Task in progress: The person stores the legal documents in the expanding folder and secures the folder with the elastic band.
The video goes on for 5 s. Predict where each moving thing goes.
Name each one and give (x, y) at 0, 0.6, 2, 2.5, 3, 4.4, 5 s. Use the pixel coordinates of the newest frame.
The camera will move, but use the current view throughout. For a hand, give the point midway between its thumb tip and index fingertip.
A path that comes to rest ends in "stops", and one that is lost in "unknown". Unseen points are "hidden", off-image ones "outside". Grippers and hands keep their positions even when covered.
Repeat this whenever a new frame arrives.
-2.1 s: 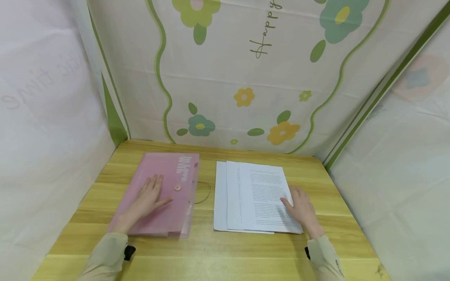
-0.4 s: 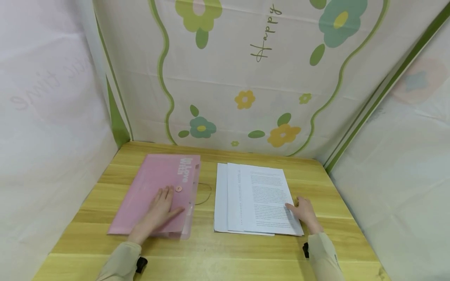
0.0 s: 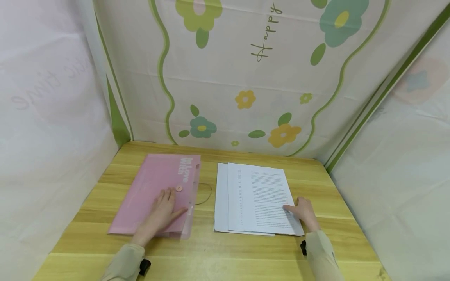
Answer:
printed white paper sheets: (270, 200) (270, 200) (269, 199) (270, 198) (270, 196) (260, 190) (250, 188)
right hand: (294, 205) (291, 209) (289, 207) (294, 202) (294, 201) (284, 200) (274, 198)

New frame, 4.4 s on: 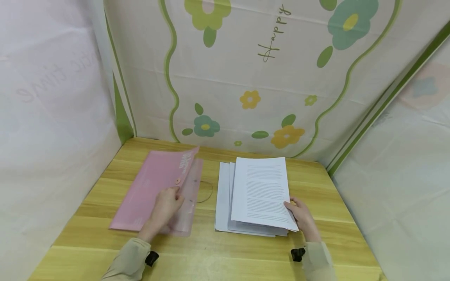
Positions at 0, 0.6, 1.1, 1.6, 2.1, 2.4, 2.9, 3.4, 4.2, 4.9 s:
printed white paper sheets: (262, 191) (251, 189) (242, 185) (229, 183) (219, 182) (215, 183) (209, 186) (205, 186) (203, 189) (200, 188)
left hand: (178, 200) (176, 192) (175, 188) stops
right hand: (286, 202) (275, 200) (264, 195) (253, 192) (244, 191) (239, 192) (233, 193) (228, 192) stops

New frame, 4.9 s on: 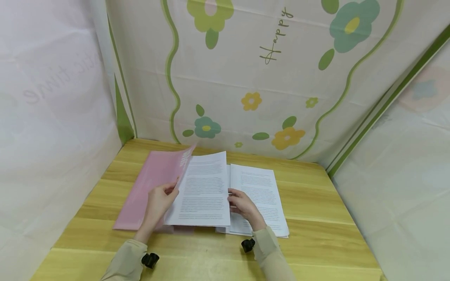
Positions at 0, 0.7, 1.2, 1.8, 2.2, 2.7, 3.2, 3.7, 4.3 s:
printed white paper sheets: (200, 190) (198, 188) (196, 188) (193, 188) (192, 188) (191, 188) (190, 188) (188, 188) (186, 188)
right hand: (227, 195) (222, 194) (219, 193) (214, 193) (210, 193) (206, 193) (205, 193) (200, 194) (195, 195)

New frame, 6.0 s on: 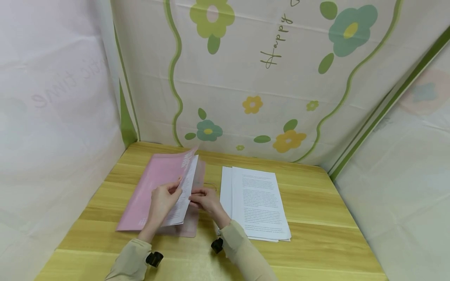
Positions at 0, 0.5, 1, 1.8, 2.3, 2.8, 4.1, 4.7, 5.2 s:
right hand: (188, 197) (190, 197) (205, 196) (237, 197) (255, 197) (269, 199) (280, 209) stops

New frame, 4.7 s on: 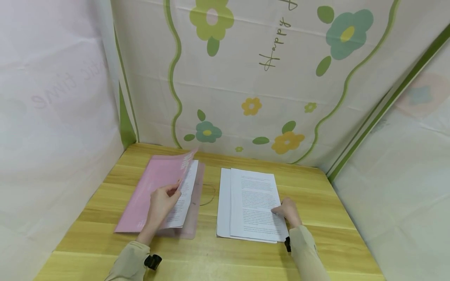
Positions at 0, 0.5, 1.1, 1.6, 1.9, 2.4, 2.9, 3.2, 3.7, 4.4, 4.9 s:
printed white paper sheets: (257, 205) (257, 204) (257, 204) (258, 204) (258, 203) (259, 201) (259, 199) (257, 197) (252, 196) (243, 193) (235, 190)
right hand: (278, 213) (278, 210) (279, 209) (282, 204) (283, 204) (284, 205) (285, 204) (284, 203) (278, 202) (268, 198) (260, 195)

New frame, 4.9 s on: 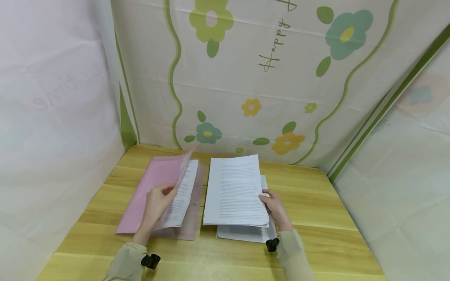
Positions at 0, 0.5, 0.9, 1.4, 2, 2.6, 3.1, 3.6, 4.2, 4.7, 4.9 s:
printed white paper sheets: (235, 190) (228, 190) (224, 190) (220, 189) (221, 189) (216, 192) (212, 193) (210, 196) (210, 192) stops
right hand: (260, 195) (253, 194) (249, 193) (245, 192) (245, 191) (239, 194) (235, 194) stops

